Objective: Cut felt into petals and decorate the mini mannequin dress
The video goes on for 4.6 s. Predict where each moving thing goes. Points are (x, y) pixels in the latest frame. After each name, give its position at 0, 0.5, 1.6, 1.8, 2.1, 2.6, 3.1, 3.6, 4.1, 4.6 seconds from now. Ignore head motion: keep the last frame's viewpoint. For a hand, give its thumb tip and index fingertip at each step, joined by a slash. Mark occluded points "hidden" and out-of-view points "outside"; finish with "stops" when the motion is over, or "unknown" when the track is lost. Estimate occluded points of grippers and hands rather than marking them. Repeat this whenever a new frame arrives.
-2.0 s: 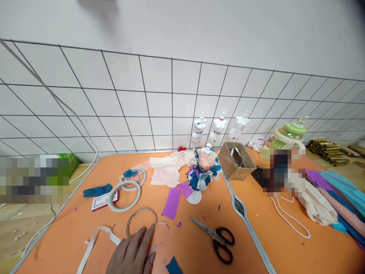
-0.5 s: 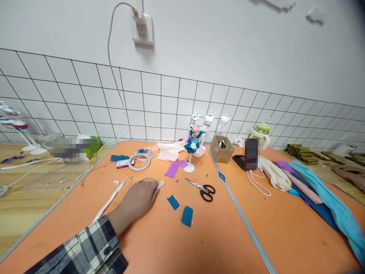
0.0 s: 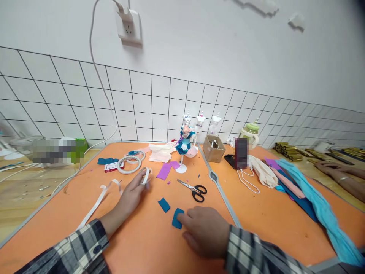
thin roll of white tape: (145, 177) (146, 180) (168, 196) (169, 198) (165, 201) (160, 201) (161, 209) (162, 216) (150, 190) (141, 182)
wide teal felt piece: (178, 218) (176, 208) hidden hidden hidden (173, 198) stops
left hand: (143, 182)/(148, 173) (148, 181)/(151, 180) (168, 206)/(172, 194) (169, 208)/(173, 196) (169, 209)/(168, 203) (165, 203)/(161, 208) (167, 211)/(165, 215) (170, 217)/(167, 227) (153, 192)/(152, 193) (147, 182)/(148, 182)
right hand: (185, 236)/(183, 226) (176, 198)/(176, 200) (173, 204)/(168, 203) (174, 204)/(167, 205) (175, 197)/(174, 197) (180, 200)/(174, 188) (172, 208)/(170, 207) (173, 216)/(173, 220) (185, 200)/(184, 201) (201, 186)/(198, 185)

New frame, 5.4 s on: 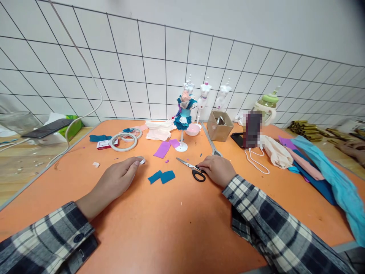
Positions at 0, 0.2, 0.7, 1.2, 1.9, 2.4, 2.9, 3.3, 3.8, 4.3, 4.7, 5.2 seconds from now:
thin roll of white tape: (135, 161) (135, 161) (132, 160) (124, 162) stops
narrow teal felt piece: (155, 177) (155, 177) (155, 177) (156, 176) (155, 174) (154, 172) (161, 184) (173, 182) (166, 190) (167, 193) stops
wide teal felt piece: (168, 177) (168, 177) (168, 177) (168, 177) (174, 182) (173, 184) (176, 177) (182, 178) (168, 184) (168, 188) (169, 188) (169, 178)
left hand: (139, 163)/(143, 161) (139, 163)/(143, 161) (138, 167)/(138, 167) (152, 177)/(154, 171) (161, 180)/(167, 175) (157, 173)/(153, 174) (160, 185)/(162, 185) (168, 197)/(175, 189) (168, 187)/(169, 181) (165, 183)/(168, 181) (168, 187)/(169, 190) (161, 176)/(161, 185)
right hand: (202, 166)/(198, 168) (202, 166)/(198, 167) (194, 185)/(196, 180) (180, 175)/(177, 171) (176, 181)/(175, 181) (180, 187)/(175, 173) (183, 171)/(180, 167) (181, 179)/(177, 176) (171, 185)/(172, 183) (171, 187)/(171, 183) (170, 184)/(172, 183) (172, 190)/(169, 170)

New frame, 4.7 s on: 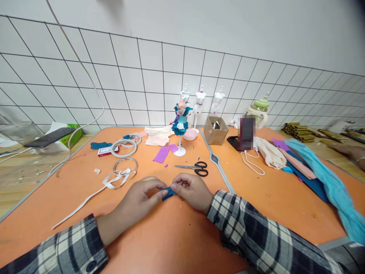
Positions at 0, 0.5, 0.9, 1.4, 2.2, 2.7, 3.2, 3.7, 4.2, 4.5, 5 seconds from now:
narrow teal felt piece: (167, 196) (165, 196) (167, 194) (169, 191) stops
wide teal felt piece: (168, 191) (168, 182) (164, 177) (157, 172) stops
left hand: (167, 190)/(168, 193) (160, 180)/(160, 189) (162, 170)/(158, 177) (154, 169)/(155, 167) (166, 194)/(164, 196) (165, 196)/(165, 200) (165, 194)/(166, 197) (166, 195)/(168, 195) stops
right hand: (170, 188)/(171, 187) (171, 193)/(168, 174) (173, 195)/(170, 191) (175, 193)/(173, 190) (178, 188)/(178, 191) (180, 186)/(180, 188) (176, 185)/(173, 182) (173, 195)/(173, 192) (175, 192)/(173, 193) stops

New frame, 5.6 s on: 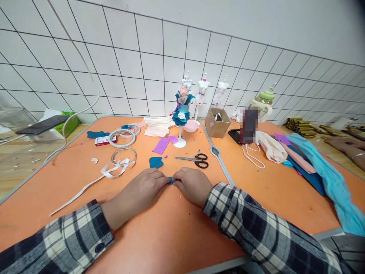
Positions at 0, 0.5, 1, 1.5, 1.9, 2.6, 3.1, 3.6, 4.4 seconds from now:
narrow teal felt piece: (171, 180) (170, 181) (171, 183) (170, 188) (167, 191) (168, 190) (171, 182) stops
wide teal felt piece: (156, 162) (156, 162) (156, 162) (157, 162) (170, 177) stops
left hand: (165, 185)/(169, 185) (167, 184)/(167, 186) (168, 183)/(166, 185) (154, 167)/(155, 167) (165, 182)/(169, 185) (169, 185)/(171, 180) (169, 187)/(168, 191) (168, 187)/(171, 189) (167, 185)/(169, 190)

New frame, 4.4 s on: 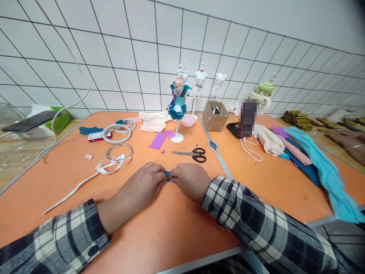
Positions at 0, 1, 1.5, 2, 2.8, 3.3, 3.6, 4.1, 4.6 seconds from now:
narrow teal felt piece: (168, 176) (168, 177) (169, 179) (165, 178) (165, 168) (166, 168) (166, 168) (168, 163) (171, 168)
wide teal felt piece: (168, 174) (169, 176) (169, 179) (166, 178) (166, 168) (166, 168) (167, 167) (169, 163) (172, 167)
left hand: (163, 180)/(166, 185) (165, 180)/(168, 182) (164, 180)/(167, 181) (169, 181)/(170, 174) (160, 170)/(162, 173) (161, 170)/(163, 173) (162, 170)/(163, 173) (164, 167)/(166, 172) (163, 172)/(167, 174)
right hand: (171, 178)/(171, 180) (171, 179)/(173, 180) (172, 178)/(172, 179) (170, 176)/(172, 177) (195, 149)/(195, 150) (198, 150)/(197, 151) (199, 147)/(198, 148) (162, 174)/(163, 175) (164, 173)/(170, 178)

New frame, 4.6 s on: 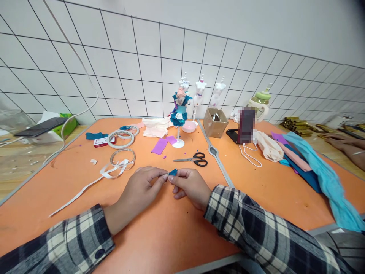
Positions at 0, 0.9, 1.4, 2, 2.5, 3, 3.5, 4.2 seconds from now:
narrow teal felt piece: (172, 173) (172, 174) (169, 185) (172, 200) (173, 191) (173, 183) (170, 181) (172, 185)
wide teal felt piece: (173, 172) (173, 173) (169, 185) (173, 200) (173, 192) (173, 184) (171, 181) (172, 185)
left hand: (165, 176)/(169, 178) (165, 176)/(167, 179) (155, 185)/(166, 186) (163, 198)/(168, 204) (165, 189)/(166, 196) (163, 185)/(168, 189) (159, 183)/(167, 184) (160, 184)/(167, 187)
right hand: (166, 178)/(172, 183) (166, 178)/(170, 183) (168, 184)/(170, 183) (170, 193)/(170, 192) (169, 190)/(170, 190) (169, 194)/(168, 163) (169, 189)/(169, 183) (168, 189)/(174, 187)

